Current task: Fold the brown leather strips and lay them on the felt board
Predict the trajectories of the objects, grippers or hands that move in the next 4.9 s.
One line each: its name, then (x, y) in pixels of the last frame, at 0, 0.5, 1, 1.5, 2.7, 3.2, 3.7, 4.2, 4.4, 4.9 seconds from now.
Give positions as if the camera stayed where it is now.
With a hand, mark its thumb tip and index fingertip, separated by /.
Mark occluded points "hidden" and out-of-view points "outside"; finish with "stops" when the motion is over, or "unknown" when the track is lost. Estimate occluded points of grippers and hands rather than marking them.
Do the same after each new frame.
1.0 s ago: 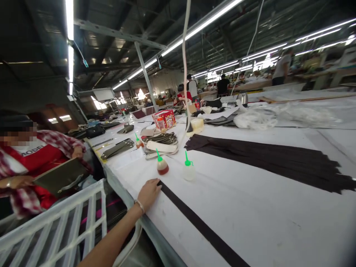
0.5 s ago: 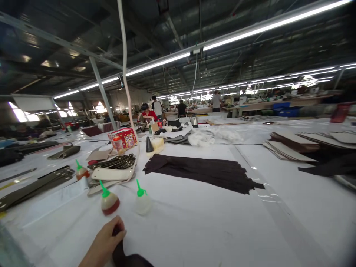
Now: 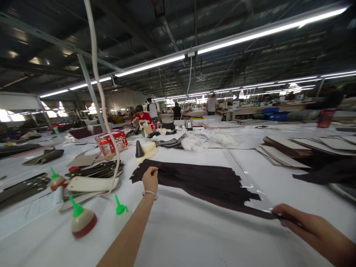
dark brown leather strip: (212, 197) (194, 183) hidden hidden hidden hidden hidden hidden hidden hidden
right hand: (270, 213)/(263, 211) (246, 201)/(234, 189) unknown

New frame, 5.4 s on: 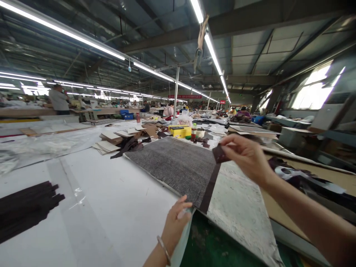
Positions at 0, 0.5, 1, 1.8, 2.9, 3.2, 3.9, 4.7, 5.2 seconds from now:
dark brown leather strip: (209, 174) (99, 252) hidden hidden hidden hidden hidden hidden hidden
left hand: (188, 218)/(193, 207) (84, 255)/(84, 239) unknown

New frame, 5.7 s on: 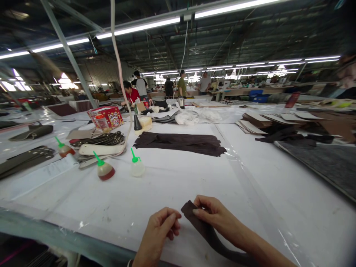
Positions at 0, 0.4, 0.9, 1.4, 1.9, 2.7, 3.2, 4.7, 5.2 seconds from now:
dark brown leather strip: (219, 248) (217, 247) (219, 247) (217, 246) (216, 244) (219, 244) (217, 243) (199, 213) (196, 208)
left hand: (178, 213)/(179, 217) (189, 214)/(185, 219) (177, 211)/(172, 223) (184, 214)/(180, 225) (180, 212)/(177, 217) (161, 207)/(158, 216) (186, 211)/(184, 211) unknown
right hand: (193, 210)/(200, 215) (191, 212)/(195, 217) (192, 212)/(197, 217) (192, 216)/(195, 219) (191, 214)/(195, 218) (192, 211)/(196, 214) (187, 213)/(190, 217) (319, 236)/(301, 224) (321, 227)/(326, 233)

